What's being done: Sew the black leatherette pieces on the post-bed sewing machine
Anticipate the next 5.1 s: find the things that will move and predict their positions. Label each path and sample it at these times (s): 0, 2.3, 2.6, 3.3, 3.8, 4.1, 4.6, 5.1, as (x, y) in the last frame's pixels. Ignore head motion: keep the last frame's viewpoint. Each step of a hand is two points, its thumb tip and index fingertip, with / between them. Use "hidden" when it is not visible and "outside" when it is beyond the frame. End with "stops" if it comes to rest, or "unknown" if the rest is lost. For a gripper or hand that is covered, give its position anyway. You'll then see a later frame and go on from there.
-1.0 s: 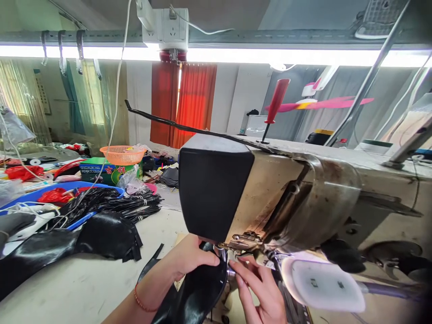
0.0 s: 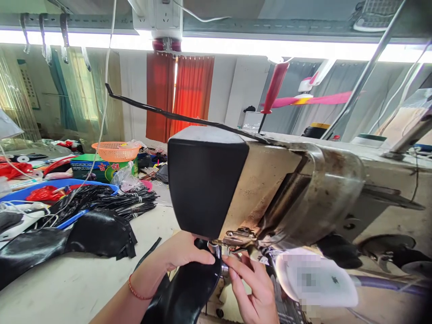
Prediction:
black leatherette piece: (191, 288) (200, 288) (200, 288) (206, 283) (200, 251) (200, 247) (213, 260) (211, 258)
left hand: (214, 262)/(223, 243) (214, 232)/(203, 207) (214, 228)/(203, 208) (197, 239)/(192, 229) (209, 289)/(228, 282) (209, 278)/(229, 278) (206, 270)/(221, 278) (208, 279)/(222, 286)
right hand: (233, 273)/(224, 258) (231, 272)/(225, 260) (231, 271)/(224, 259) (232, 271)/(224, 259) (233, 269)/(224, 259) (233, 269)/(224, 259) (233, 290)/(227, 287) unknown

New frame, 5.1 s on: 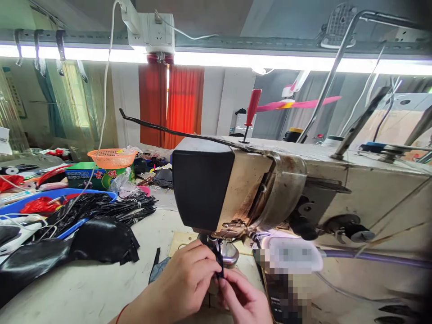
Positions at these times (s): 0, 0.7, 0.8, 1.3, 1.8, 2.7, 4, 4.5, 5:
black leatherette piece: (212, 252) (209, 247) (209, 246) (210, 246) (210, 249) (213, 251) (205, 244) stops
left hand: (210, 270)/(223, 275) (213, 264)/(215, 274) (213, 262)/(214, 273) (213, 260)/(209, 272) (211, 273)/(213, 266) (214, 267)/(213, 271) (212, 257)/(219, 253) (213, 253)/(218, 251) (213, 251)/(217, 251)

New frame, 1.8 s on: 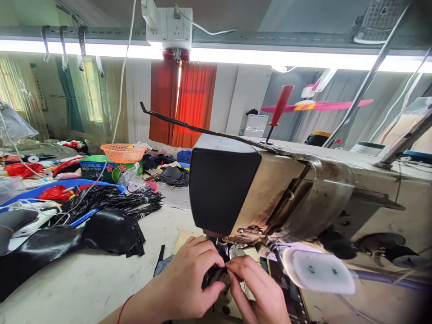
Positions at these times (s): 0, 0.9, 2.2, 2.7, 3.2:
black leatherette piece: (219, 252) (222, 254) (213, 247) stops
left hand: (219, 277)/(222, 271) (222, 271)/(221, 275) (222, 261)/(228, 258) (222, 257)/(227, 255) (223, 255)/(226, 256)
right hand: (234, 276)/(224, 272) (232, 278)/(224, 272) (240, 264)/(232, 256) (236, 257)/(228, 251) (234, 257)/(226, 248)

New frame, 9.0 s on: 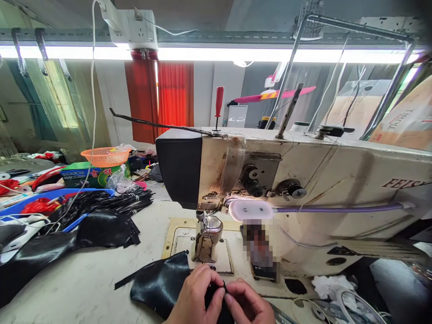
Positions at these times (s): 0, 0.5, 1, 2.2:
black leatherette piece: (167, 283) (165, 285) (170, 283) (185, 287)
left hand: (216, 289)/(220, 290) (216, 293)/(223, 296) (217, 290)/(227, 293) (201, 269)/(203, 274)

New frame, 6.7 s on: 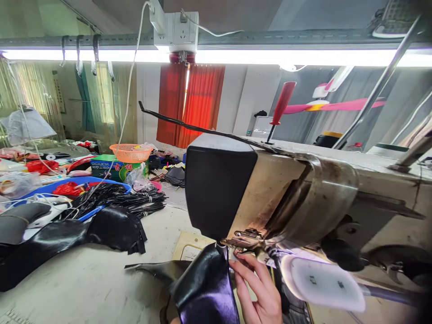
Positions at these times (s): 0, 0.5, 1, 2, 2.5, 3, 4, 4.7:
black leatherette piece: (205, 286) (208, 288) (205, 280) (204, 262) (204, 258) (202, 254) (199, 246) (198, 241)

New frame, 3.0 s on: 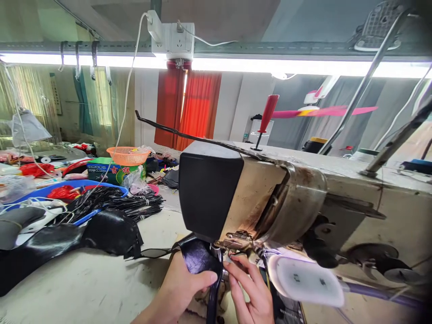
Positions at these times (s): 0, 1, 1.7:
black leatherette piece: (198, 256) (195, 247) (194, 243)
left hand: (216, 274)/(212, 262) (217, 255)/(215, 254) (220, 246)/(215, 251)

